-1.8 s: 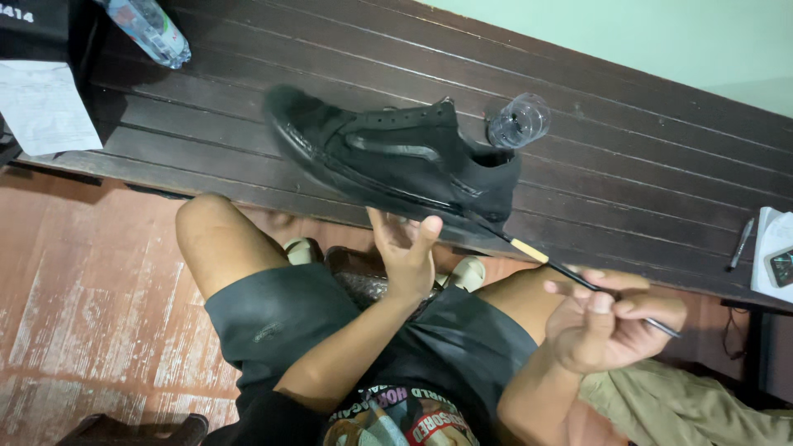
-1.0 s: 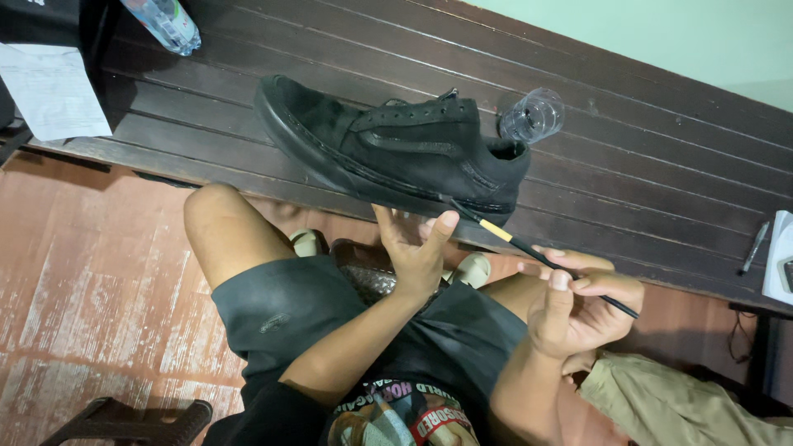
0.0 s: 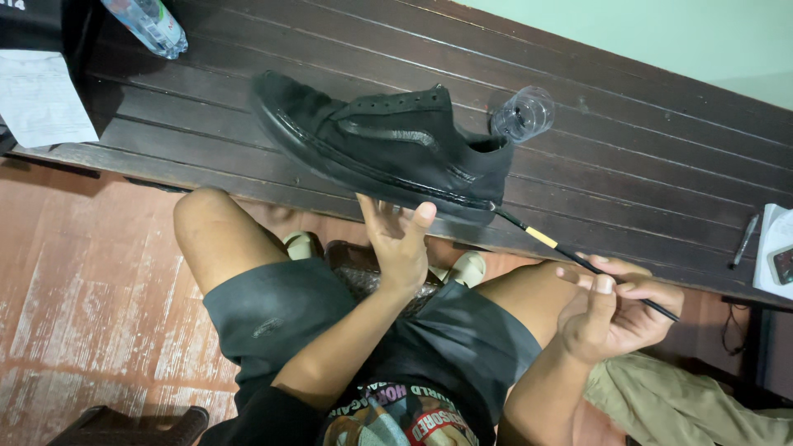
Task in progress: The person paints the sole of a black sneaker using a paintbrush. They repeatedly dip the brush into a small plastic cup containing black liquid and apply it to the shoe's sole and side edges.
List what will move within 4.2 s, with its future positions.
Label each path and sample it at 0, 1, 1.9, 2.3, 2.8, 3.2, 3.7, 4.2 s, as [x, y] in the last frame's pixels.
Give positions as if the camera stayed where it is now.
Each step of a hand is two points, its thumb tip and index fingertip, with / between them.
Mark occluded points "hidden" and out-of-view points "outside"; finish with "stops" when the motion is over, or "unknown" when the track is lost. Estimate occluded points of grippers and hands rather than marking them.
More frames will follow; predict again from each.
black sneaker: [387, 146] [396, 155] [408, 159] [413, 161] [409, 160] [404, 161] [403, 157] [410, 152]
black paintbrush with yellow band: [582, 263] [539, 272] [535, 258] [527, 259] [576, 255] [541, 250] [566, 257] [620, 260]
left hand: [430, 206]/[371, 162] [458, 211]/[403, 187] [468, 212]/[411, 181] [474, 208]/[420, 200] [469, 210]/[408, 186] [465, 212]/[405, 187] [460, 210]/[398, 175] [445, 204]/[412, 170]
right hand: [610, 273]/[629, 288] [566, 288]/[589, 309] [557, 267]/[578, 284] [548, 270]/[572, 286] [601, 265]/[619, 279] [566, 260]/[587, 274] [587, 268]/[607, 283] [651, 273]/[670, 290]

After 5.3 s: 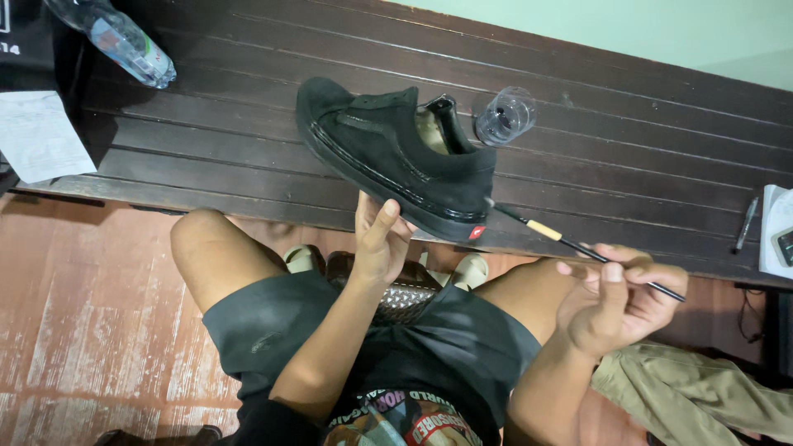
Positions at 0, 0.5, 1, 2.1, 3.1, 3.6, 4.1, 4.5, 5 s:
black sneaker: [396, 156] [409, 158] [417, 160] [419, 164] [411, 158] stops
black paintbrush with yellow band: [585, 250] [585, 259] [582, 252] [589, 253] [591, 299] [588, 290] [586, 291] [570, 290] [579, 290]
left hand: [395, 203]/[390, 170] [396, 202]/[397, 171] [390, 198]/[402, 173] [398, 205]/[405, 177] [419, 220]/[401, 168] [412, 213]/[402, 172] [410, 208]/[399, 167] [405, 205]/[390, 170] [402, 207]/[392, 170]
right hand: [617, 263]/[637, 278] [614, 269]/[634, 281] [612, 267]/[631, 278] [620, 267]/[641, 280] [601, 299]/[629, 321] [616, 299]/[639, 318] [610, 298]/[631, 317] [595, 297]/[617, 312] [606, 298]/[630, 313]

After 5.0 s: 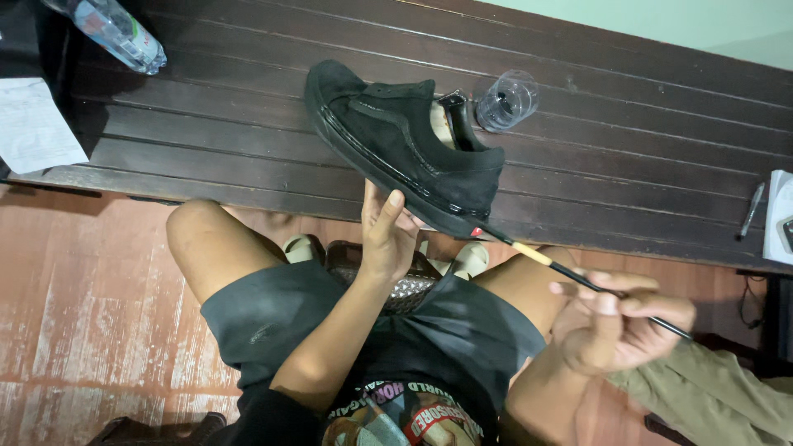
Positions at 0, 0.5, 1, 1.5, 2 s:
black paintbrush with yellow band: [580, 280] [597, 280] [598, 270] [586, 266] [599, 237]
left hand: [399, 195]/[389, 157] [397, 193]/[395, 160] [390, 189]/[400, 160] [386, 190]/[403, 165] [369, 180]/[408, 162]
right hand: [607, 288]/[631, 303] [623, 288]/[647, 304] [629, 283]/[652, 295] [621, 281]/[644, 289] [630, 253]/[645, 264]

